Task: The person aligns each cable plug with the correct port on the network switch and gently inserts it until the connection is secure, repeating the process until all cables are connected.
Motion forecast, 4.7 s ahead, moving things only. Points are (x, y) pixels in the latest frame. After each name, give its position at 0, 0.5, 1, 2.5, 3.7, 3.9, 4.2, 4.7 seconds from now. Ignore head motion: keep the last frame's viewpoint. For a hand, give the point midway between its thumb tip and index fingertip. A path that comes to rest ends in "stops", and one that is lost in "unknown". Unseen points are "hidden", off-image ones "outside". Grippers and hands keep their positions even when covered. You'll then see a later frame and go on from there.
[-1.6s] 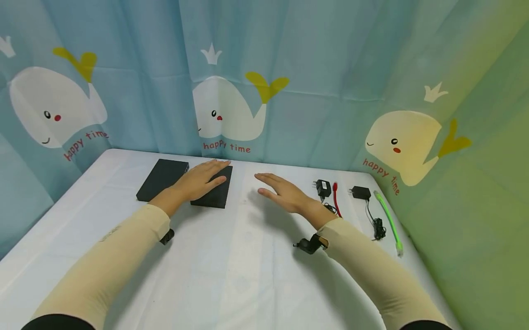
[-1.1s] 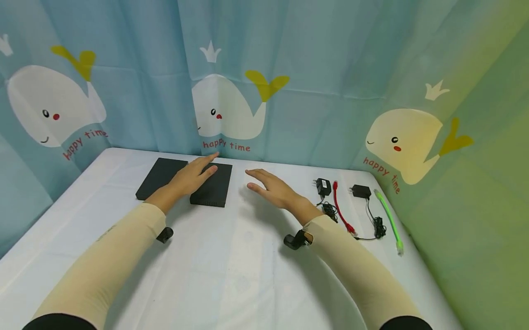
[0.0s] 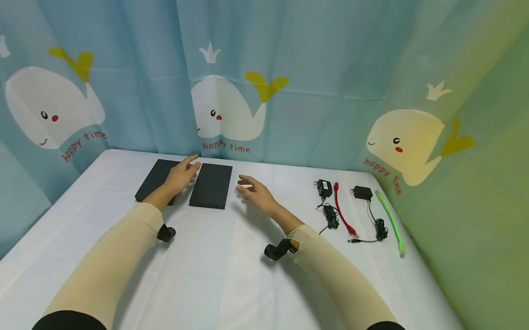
black network switch: (212, 186) (212, 186) (212, 186) (219, 188) (236, 194) (239, 195) (241, 195) (244, 196)
left hand: (208, 159) (209, 166) (208, 170) (215, 176) (233, 181) (235, 182) (239, 183) (241, 182)
right hand: (248, 182) (244, 188) (239, 192) (243, 199) (262, 206) (264, 207) (267, 207) (270, 208)

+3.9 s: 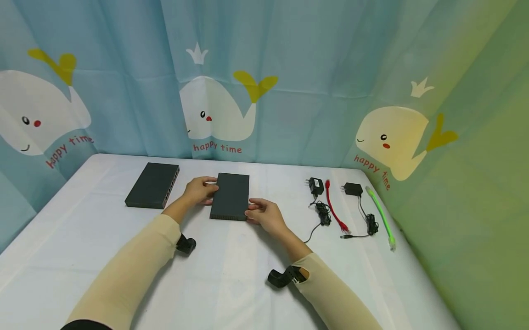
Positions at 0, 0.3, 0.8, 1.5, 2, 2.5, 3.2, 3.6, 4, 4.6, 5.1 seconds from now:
left hand: (227, 183) (231, 184) (233, 183) (234, 174) (233, 176) (228, 177) (222, 181) (222, 183) (221, 183) (221, 184) (225, 174)
right hand: (257, 206) (260, 207) (262, 208) (262, 212) (263, 210) (265, 206) (270, 198) (273, 195) (274, 197) (265, 204) (265, 205)

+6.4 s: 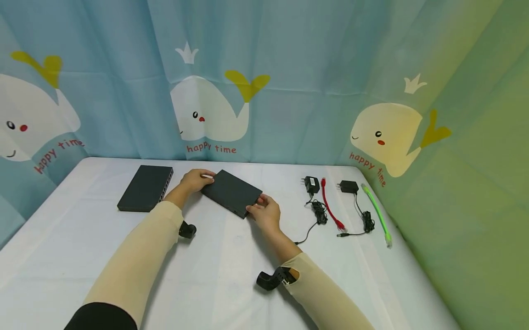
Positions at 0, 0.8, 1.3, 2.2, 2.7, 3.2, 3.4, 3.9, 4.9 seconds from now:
right hand: (264, 201) (267, 196) (268, 192) (270, 187) (270, 187) (284, 195) (289, 200) (298, 225) (302, 245)

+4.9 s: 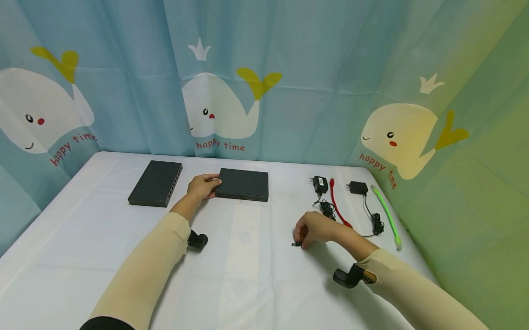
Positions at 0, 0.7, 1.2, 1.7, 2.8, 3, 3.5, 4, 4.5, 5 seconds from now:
right hand: (310, 245) (305, 241) (295, 234) (287, 230) (276, 217) (274, 215) (271, 211) (269, 208) stops

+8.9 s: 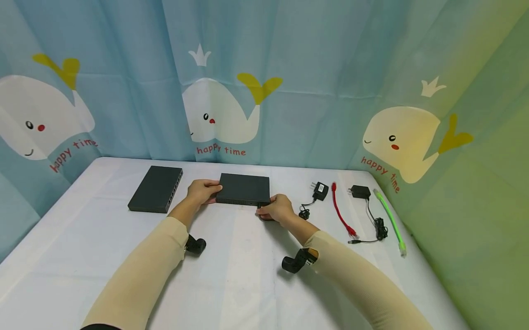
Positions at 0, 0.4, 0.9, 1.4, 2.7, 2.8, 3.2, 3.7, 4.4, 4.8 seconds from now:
right hand: (272, 206) (272, 206) (273, 205) (276, 202) (334, 182) (335, 183) (339, 187) (334, 189) (330, 190) (327, 188)

